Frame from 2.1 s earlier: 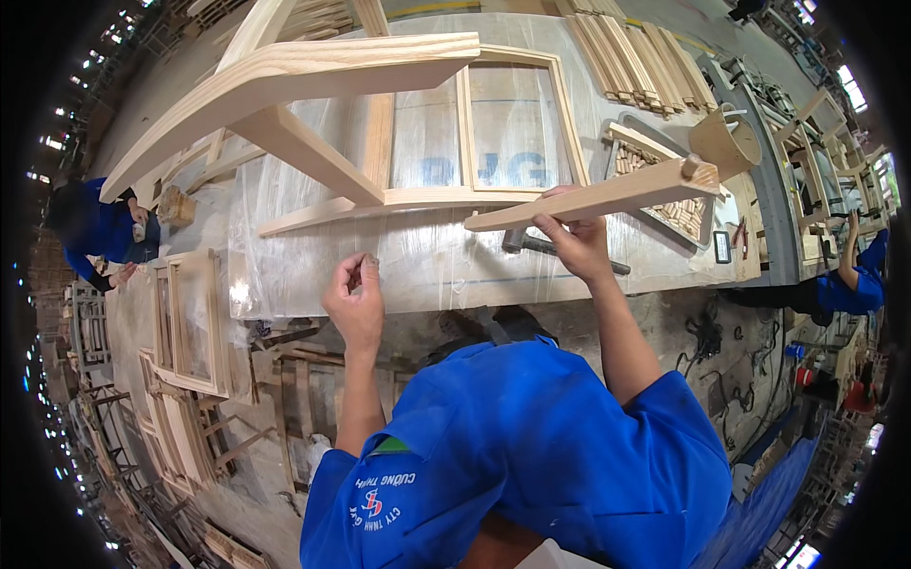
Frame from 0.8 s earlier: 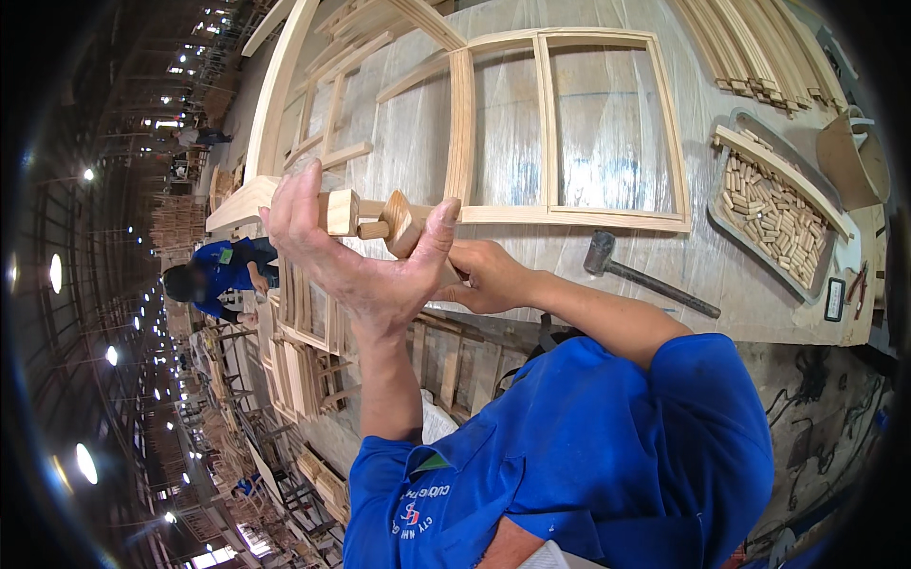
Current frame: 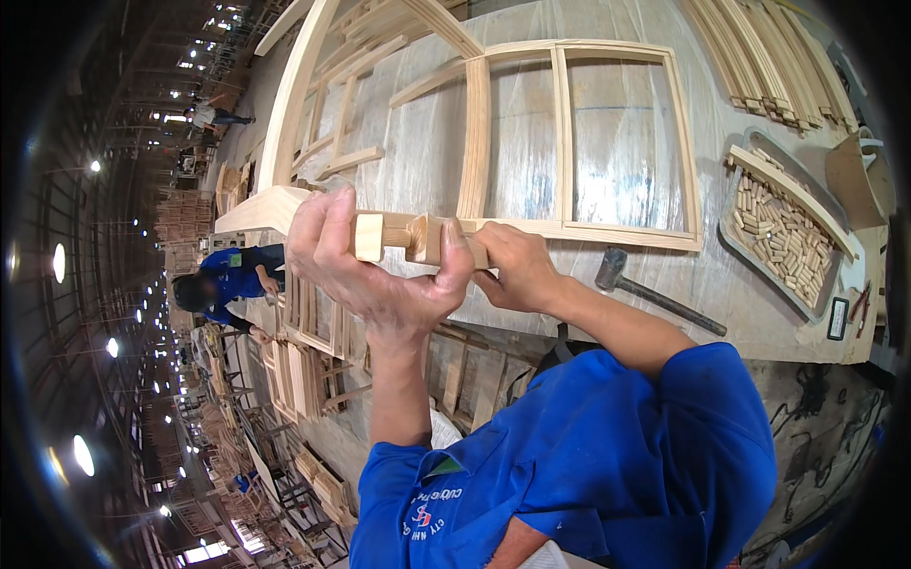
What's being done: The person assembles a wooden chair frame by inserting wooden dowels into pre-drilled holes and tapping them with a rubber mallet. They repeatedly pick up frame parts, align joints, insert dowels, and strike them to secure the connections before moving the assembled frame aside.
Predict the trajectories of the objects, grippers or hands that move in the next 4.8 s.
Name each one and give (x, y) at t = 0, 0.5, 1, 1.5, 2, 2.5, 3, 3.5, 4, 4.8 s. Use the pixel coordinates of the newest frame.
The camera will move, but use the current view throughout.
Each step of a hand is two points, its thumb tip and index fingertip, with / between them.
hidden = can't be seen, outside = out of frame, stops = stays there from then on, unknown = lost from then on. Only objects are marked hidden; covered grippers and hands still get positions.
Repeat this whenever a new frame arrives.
curved wooden armrest: (448, 245) (458, 251) (443, 267) (467, 261) (466, 262) (460, 258) (456, 251) (459, 232) (464, 231) (472, 203)
black rubber mallet: (648, 293) (648, 293) (648, 293) (648, 293) (648, 293) (648, 293) (648, 293) (648, 293) (600, 323) (578, 306)
left hand: (436, 226)/(351, 185) (438, 232)/(361, 189) (465, 279)/(412, 243) (503, 226)/(514, 251) (501, 226)/(508, 251) (505, 229)/(505, 245) (506, 219)/(504, 237) (498, 203)/(505, 231) (499, 199)/(504, 238) (513, 175)/(510, 212)
right hand: (472, 271)/(482, 254) (489, 268)/(493, 253) (502, 274)/(506, 251) (573, 269)/(581, 223) (565, 268)/(582, 229) (568, 265)/(585, 228) (569, 264)/(585, 229) (619, 279)/(636, 249) (607, 342)/(619, 332) (580, 316)/(595, 305)

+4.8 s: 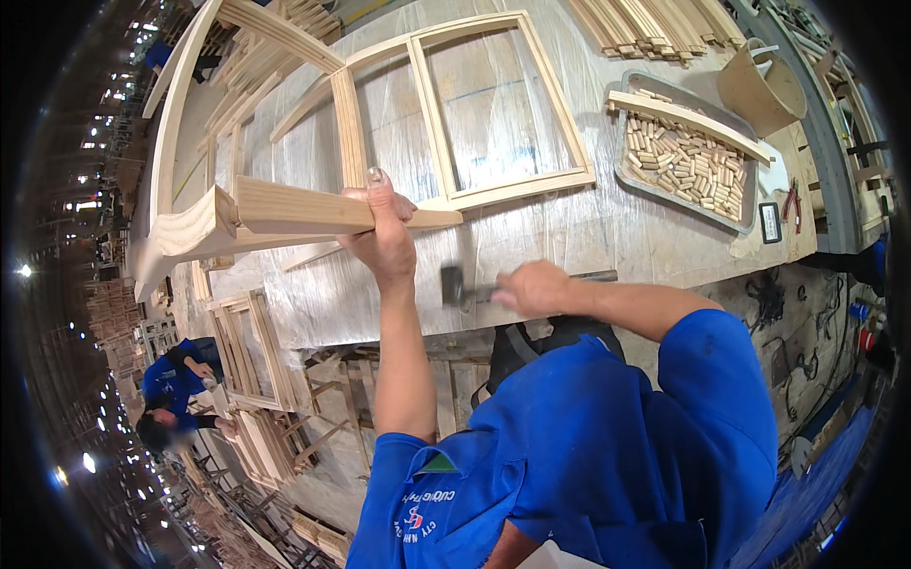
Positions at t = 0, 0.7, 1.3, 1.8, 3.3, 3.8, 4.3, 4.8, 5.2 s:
wooden chair frame: (350, 135) (350, 135) (350, 135) (350, 135) (342, 148) (332, 132) (335, 102) (387, 100) (384, 92)
curved wooden armrest: (342, 213) (353, 205) (353, 205) (353, 205) (332, 266) (296, 316) (211, 254) (257, 201) (228, 202)
curved wooden armrest: (693, 121) (693, 121) (693, 121) (693, 121) (693, 121) (693, 121) (693, 121) (693, 121) (709, 131)
black rubber mallet: (491, 290) (651, 125) (338, 274) hidden (634, 262) (627, 260) stops
left hand: (376, 175)/(384, 213) (135, 219)/(163, 194) (167, 147)/(215, 175) (158, 208)/(184, 187) (202, 98)/(179, 113) (147, 90)/(142, 62) (150, 45)/(158, 5) (237, 18)/outside (257, 36)/(239, 6)
right hand: (497, 299)/(510, 285) (671, 127)/(614, 160) (404, 248)/(421, 270) unknown

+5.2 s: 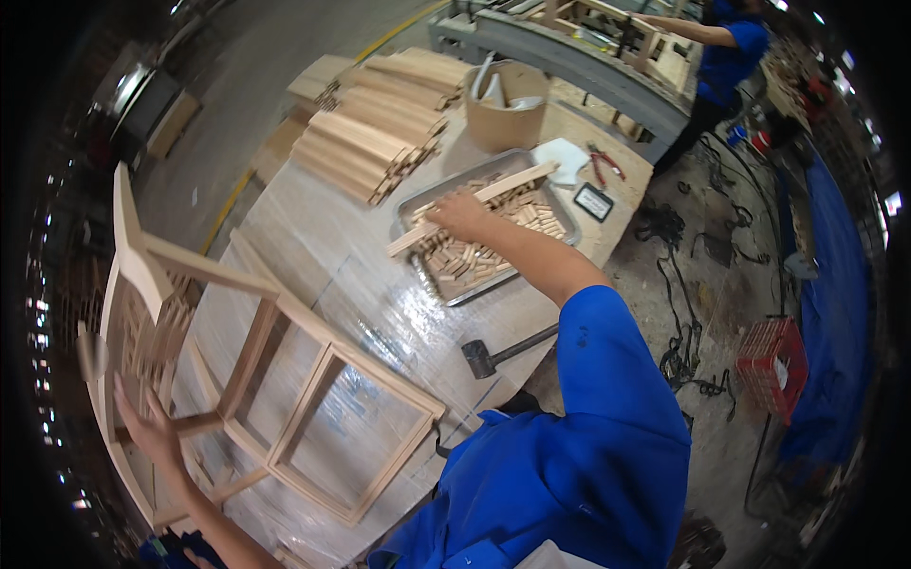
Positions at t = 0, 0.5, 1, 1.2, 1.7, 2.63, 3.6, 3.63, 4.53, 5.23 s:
curved wooden armrest: (474, 203) (462, 240) (321, 314) (250, 308) (215, 313) (261, 389) (194, 319) (193, 318) (234, 338) (235, 349)
left hand: (142, 392)/(116, 374) (316, 449)/(307, 435) (315, 471)/(305, 460) (255, 421)/(214, 407) (237, 322)/(149, 274) (277, 355)/(257, 354) (220, 308)/(156, 270) (218, 308)/(156, 271) (288, 312)/(275, 297) (298, 306)/(302, 322)
right hand: (443, 225)/(431, 212) (466, 137)/(434, 155) (280, 305)/(294, 294) (247, 323)/(252, 305) (225, 324)/(220, 305) (311, 362)/(303, 333) (198, 340)/(203, 311) (198, 339)/(202, 311) (343, 358)/(324, 312) (336, 367)/(348, 326)

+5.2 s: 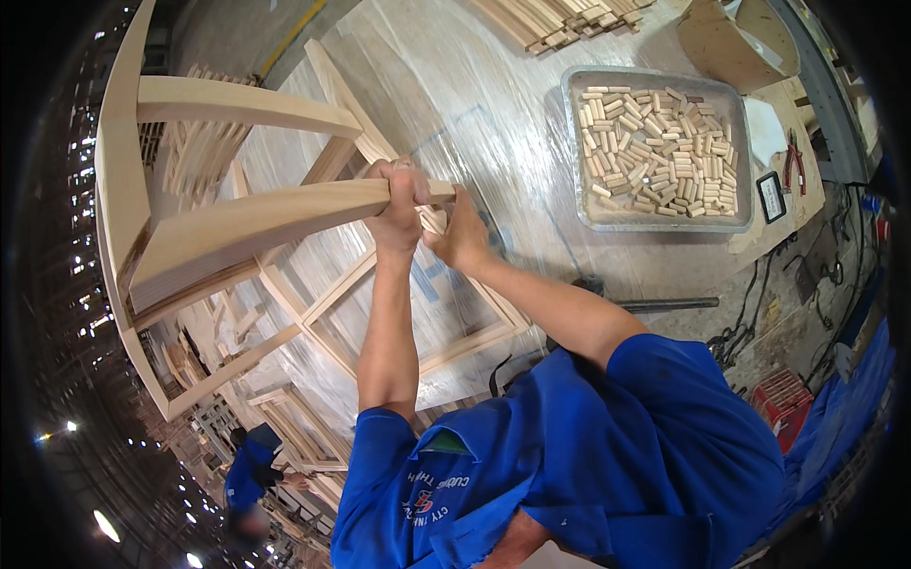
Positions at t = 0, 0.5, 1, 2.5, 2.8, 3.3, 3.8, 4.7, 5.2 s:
wooden chair frame: (316, 178) (316, 178) (316, 178) (316, 178) (316, 178) (316, 178) (316, 178) (287, 280) (296, 386)
curved wooden armrest: (235, 368) (235, 368) (235, 368) (235, 368) (235, 368) (235, 368) (235, 368) (257, 385) (290, 448)
curved wooden armrest: (292, 216) (294, 216) (307, 165) (303, 144) (307, 129) (317, 121) (336, 146) (340, 155) (377, 265)
black rubber mallet: (633, 304) (633, 304) (630, 309) hidden (74, 243) hidden (572, 251) (617, 260) (617, 260)
left hand: (403, 162)/(404, 187) (406, 168)/(407, 189) (387, 144)/(389, 166) (339, 146)/(351, 174) (346, 142)/(354, 167) (351, 131)/(360, 151) (338, 200)/(315, 183) (117, 234)/(107, 216) unknown
right hand: (426, 232)/(457, 183) (427, 234)/(448, 198) (631, 311)/(635, 293) unknown

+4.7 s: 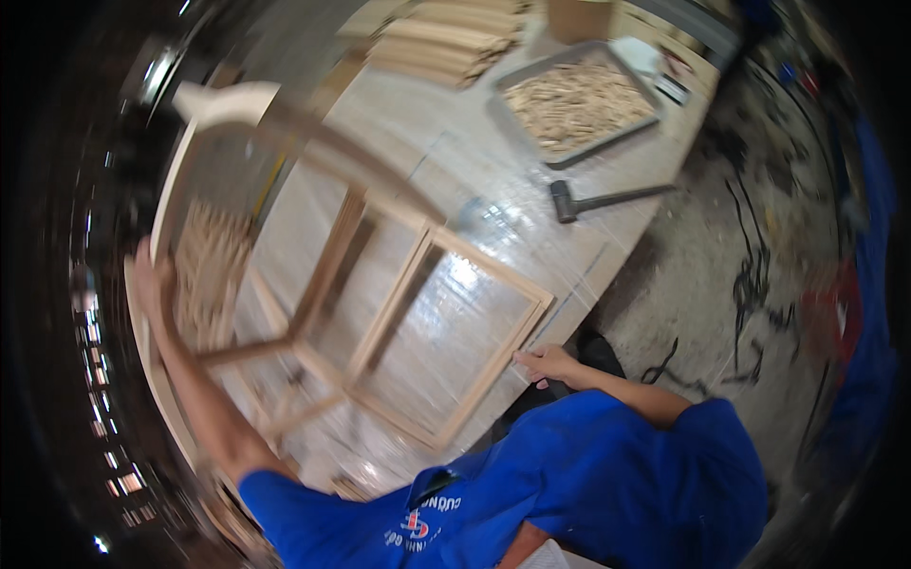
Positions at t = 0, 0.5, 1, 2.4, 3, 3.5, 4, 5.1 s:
wooden chair frame: (327, 263) (294, 253) (706, 31) (782, 256) (794, 242) (806, 212) (791, 199) (791, 199)
curved wooden armrest: (296, 418) (314, 439) (670, 361) (725, 277) (723, 254) (737, 219) (747, 212) (747, 212)
curved wooden armrest: (363, 156) (393, 160) hidden (806, 191) (806, 176) (810, 152) stops
right hand: (512, 349)/(526, 369) (523, 333)/(527, 343) (759, 305)/(746, 299) (864, 296)/(861, 308) (857, 258)/(870, 269) (848, 250)/(857, 259) (787, 275)/(780, 272) (573, 413)/(564, 409)

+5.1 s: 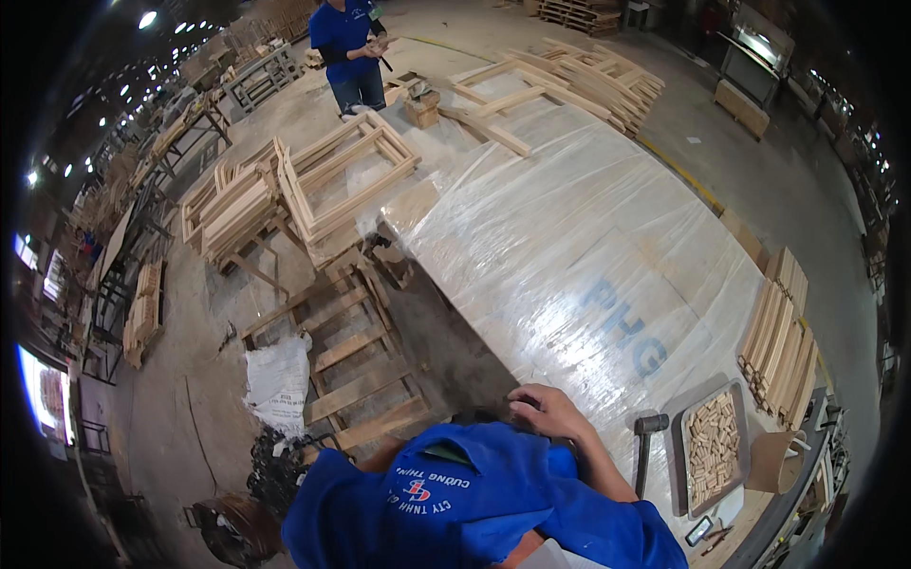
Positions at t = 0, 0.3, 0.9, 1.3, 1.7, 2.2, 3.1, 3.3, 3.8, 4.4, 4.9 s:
H-shaped wooden leg assembly: (507, 101) (507, 101) (507, 101) (509, 107) (507, 94) (621, 105) (642, 273) (631, 269) (631, 263) (660, 259) (660, 259)
wide wooden rail: hidden hidden hidden hidden hidden hidden (780, 342) (780, 342) (786, 346) (752, 331) (663, 231)
left hand: (402, 434)/(399, 439) (434, 348)/(439, 356) (510, 148)/(509, 160) (508, 123)/(488, 133) (498, 101)/(500, 104) (517, 80)/(521, 78) (541, 283)/(554, 272) (532, 274)/(544, 262) (573, 289)/(580, 266) (691, 324)/(687, 321) (670, 241)/(667, 239)
right hand: (512, 406)/(511, 398) (543, 370)/(545, 366) (542, 314)/(549, 323) (545, 318)/(546, 333) (543, 316)/(544, 331) (652, 219)/(635, 215) (553, 306)/(554, 315) (601, 367)/(601, 371) (762, 372)/(768, 382) (718, 400)/(710, 384) (631, 456)/(646, 456)

